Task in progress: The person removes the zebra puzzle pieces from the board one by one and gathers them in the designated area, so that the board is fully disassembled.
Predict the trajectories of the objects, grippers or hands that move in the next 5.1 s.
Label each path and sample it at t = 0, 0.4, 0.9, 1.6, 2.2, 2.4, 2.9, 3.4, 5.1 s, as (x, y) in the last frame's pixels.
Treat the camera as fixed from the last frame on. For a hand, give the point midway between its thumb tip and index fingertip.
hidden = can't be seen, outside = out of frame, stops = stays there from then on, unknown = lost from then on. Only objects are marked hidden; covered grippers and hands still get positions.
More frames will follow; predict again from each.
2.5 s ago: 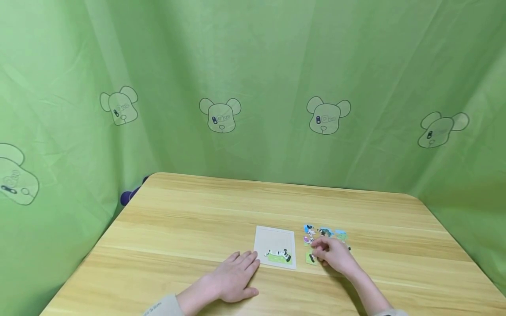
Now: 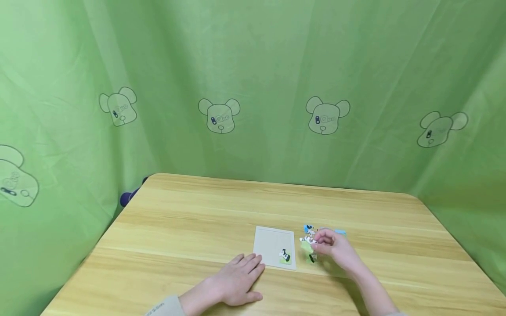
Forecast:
green and white puzzle edge piece: (308, 244) (322, 253) (330, 262) (329, 261) hidden hidden hidden hidden (330, 261)
puzzle corner piece with striped zebra leg: (285, 256) (285, 256) (285, 256) (285, 256) (285, 256) (285, 256) (285, 256) (286, 255) (350, 265)
right hand: (323, 243) (338, 252) (343, 259) (344, 254) (310, 248) (299, 248) (295, 254) (298, 253) (358, 259)

